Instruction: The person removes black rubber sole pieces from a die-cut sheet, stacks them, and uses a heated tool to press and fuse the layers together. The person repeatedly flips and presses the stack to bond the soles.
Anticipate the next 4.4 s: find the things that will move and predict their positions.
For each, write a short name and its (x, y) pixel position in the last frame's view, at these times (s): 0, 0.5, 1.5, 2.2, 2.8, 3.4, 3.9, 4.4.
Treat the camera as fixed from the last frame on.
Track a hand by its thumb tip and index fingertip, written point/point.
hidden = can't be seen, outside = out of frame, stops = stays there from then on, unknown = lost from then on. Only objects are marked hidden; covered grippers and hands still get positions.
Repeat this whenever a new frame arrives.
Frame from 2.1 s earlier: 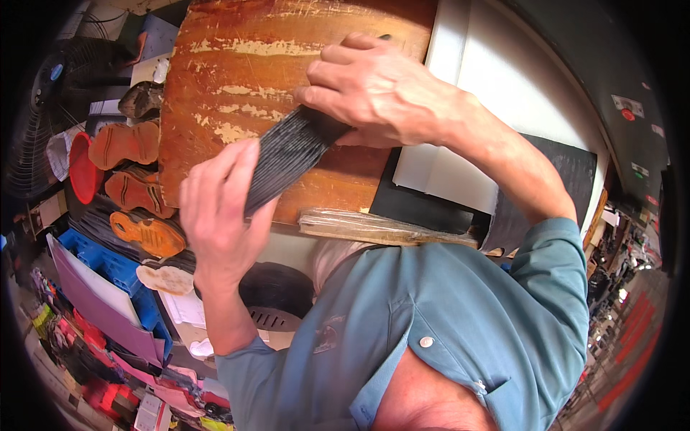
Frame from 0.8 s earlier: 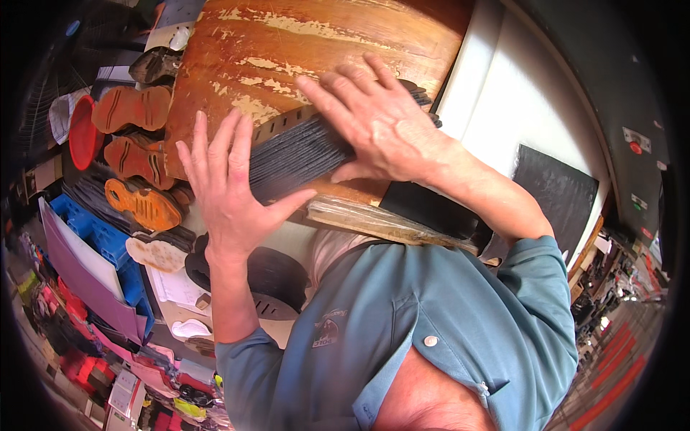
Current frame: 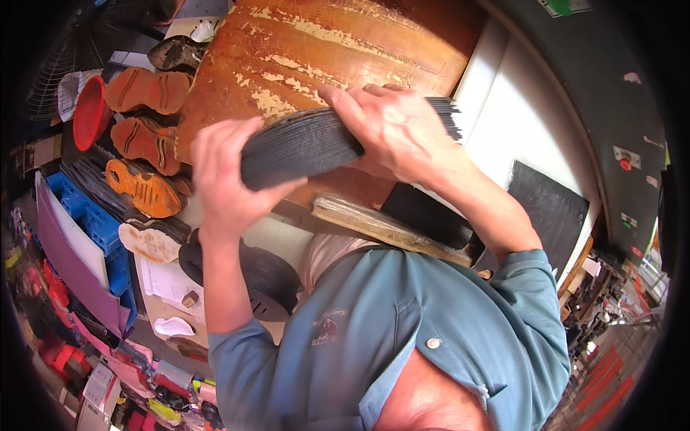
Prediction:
stack of black rubber soles: (329, 138) (325, 121) (269, 341) (254, 321) (247, 333) stops
stack of black rubber soles: (248, 280) (248, 280) (248, 280) (248, 280) (230, 298) (229, 304) (231, 312) (231, 306)
left hand: (299, 169)/(265, 118) (209, 171)/(207, 87) (239, 364)/(232, 350) (226, 331)/(228, 332) (243, 291)/(233, 275) (242, 292)/(231, 277) (233, 297)/(229, 278) (228, 294)/(231, 273)
right hand: (342, 152)/(334, 95) (338, 170)/(331, 99) (302, 360)/(288, 330) (272, 334)/(257, 330) (258, 296)/(258, 253) (253, 299)/(253, 270) (248, 304)/(248, 267) (240, 296)/(246, 270)

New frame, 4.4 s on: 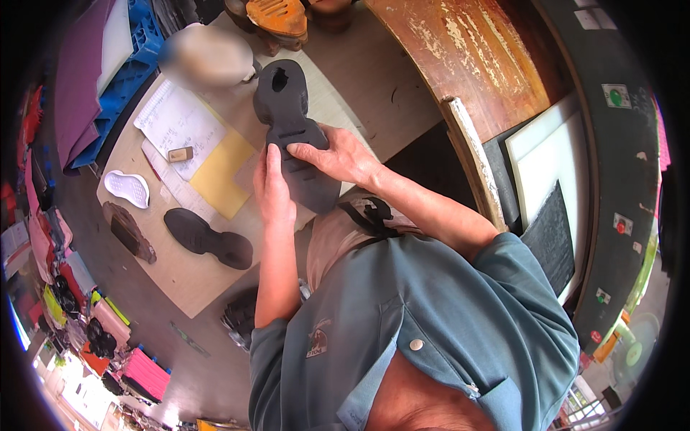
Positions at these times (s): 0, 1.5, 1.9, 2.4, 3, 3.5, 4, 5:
stack of black rubber soles: (295, 135) (334, 134) (440, 208) (520, 138) (520, 128) (517, 124) (511, 133) (507, 122)
left hand: (267, 145)/(278, 135) (273, 177)/(253, 119) (417, 191)/(456, 153) (525, 121)/(517, 110) (520, 118)/(511, 87) (514, 115)/(506, 88) (510, 138)/(523, 99) (497, 145)/(527, 110)
right hand: (292, 147)/(303, 137) (335, 111)/(324, 119) (452, 128)/(411, 142) (514, 158)/(518, 130) (524, 144)/(526, 137) (511, 137)/(523, 129) (512, 162)/(527, 155) (494, 162)/(477, 158)

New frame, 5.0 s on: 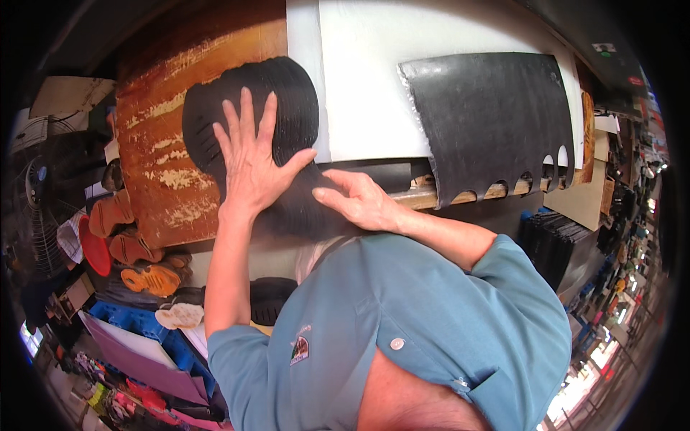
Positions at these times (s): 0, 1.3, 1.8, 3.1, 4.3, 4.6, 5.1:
stack of black rubber soles: (275, 151) (261, 154) (255, 154) (257, 155) (254, 156) stops
lime green air gun with hose: hidden hidden hidden (368, 84) (360, 112) (368, 106) (385, 113)
left hand: (309, 155)/(272, 93) (277, 161)/(252, 108) (269, 168)/(243, 115) (191, 156)/(180, 131) (206, 158)/(177, 139) (212, 156)/(175, 137) (218, 156)/(177, 133)
right hand: (317, 193)/(313, 194) (357, 124)/(355, 104) unknown

